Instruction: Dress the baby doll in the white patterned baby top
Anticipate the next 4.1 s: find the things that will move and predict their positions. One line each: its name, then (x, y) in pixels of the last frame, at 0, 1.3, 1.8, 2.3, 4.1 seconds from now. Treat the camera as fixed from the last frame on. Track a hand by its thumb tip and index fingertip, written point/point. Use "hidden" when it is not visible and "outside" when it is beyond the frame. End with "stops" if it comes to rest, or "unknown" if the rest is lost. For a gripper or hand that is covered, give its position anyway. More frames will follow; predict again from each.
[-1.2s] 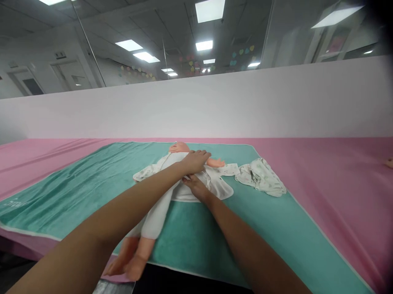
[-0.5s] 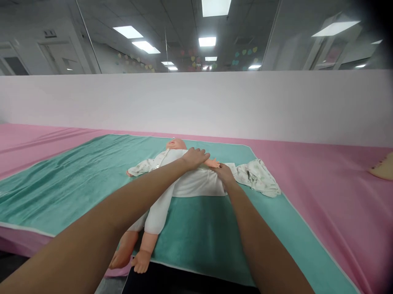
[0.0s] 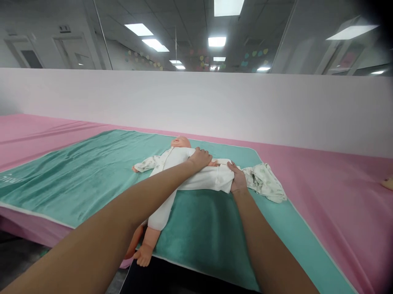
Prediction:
baby doll in white bodysuit: (170, 174) (170, 179) (174, 179) (190, 177) (188, 174)
white patterned baby top: (203, 176) (192, 173) (186, 169) (189, 164) (186, 159)
left hand: (209, 161)/(207, 159) (183, 153)/(185, 157) (163, 159)/(163, 163) unknown
right hand: (227, 163)/(226, 161) (198, 185)/(189, 166) (197, 175)/(196, 176) (202, 166)/(205, 157) (202, 180)/(197, 167)

